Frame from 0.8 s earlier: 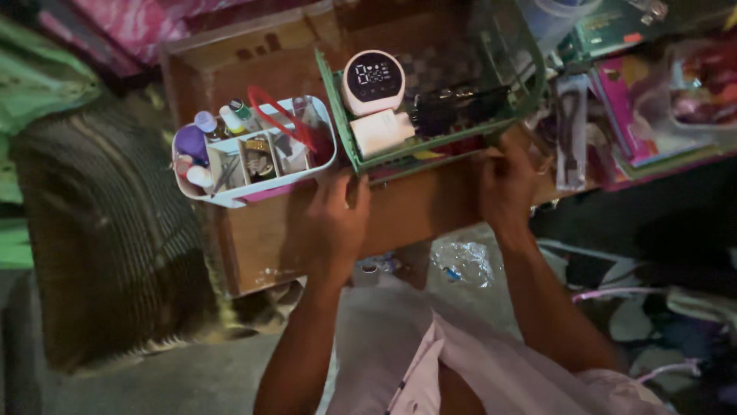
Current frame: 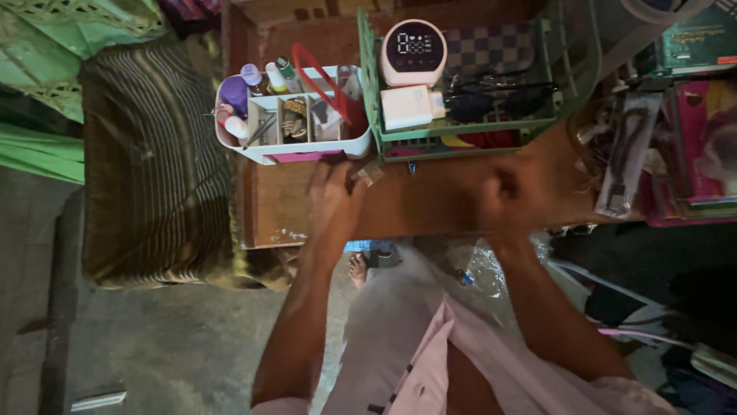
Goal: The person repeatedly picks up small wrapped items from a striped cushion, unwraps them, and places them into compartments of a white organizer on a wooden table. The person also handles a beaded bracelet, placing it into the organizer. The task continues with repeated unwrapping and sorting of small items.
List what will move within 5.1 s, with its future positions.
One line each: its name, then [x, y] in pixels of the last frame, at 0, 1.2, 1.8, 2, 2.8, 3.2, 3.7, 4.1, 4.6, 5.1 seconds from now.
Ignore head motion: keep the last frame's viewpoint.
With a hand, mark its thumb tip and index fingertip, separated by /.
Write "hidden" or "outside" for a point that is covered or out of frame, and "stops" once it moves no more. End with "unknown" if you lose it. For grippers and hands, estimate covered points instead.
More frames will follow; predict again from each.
white compartment organizer: [293, 115] [310, 100] [306, 103] [305, 101] [342, 99] stops
left hand: [364, 180]/[351, 163] [291, 152]/[287, 127] [303, 149]/[305, 117] [307, 153]/[308, 123] [348, 248]/[338, 209] [361, 331]/[348, 292] [346, 333]/[335, 299] [267, 316]/[256, 284] [176, 304]/[166, 275] [260, 251]/[251, 222]
right hand: [497, 174]/[495, 164] [329, 135]/[318, 121] [314, 135]/[304, 120] [321, 141]/[313, 116] [460, 244]/[496, 204] [504, 313]/[542, 273] [500, 317]/[535, 280] [414, 271]/[436, 228] [332, 248]/[339, 205] [419, 227]/[443, 180]

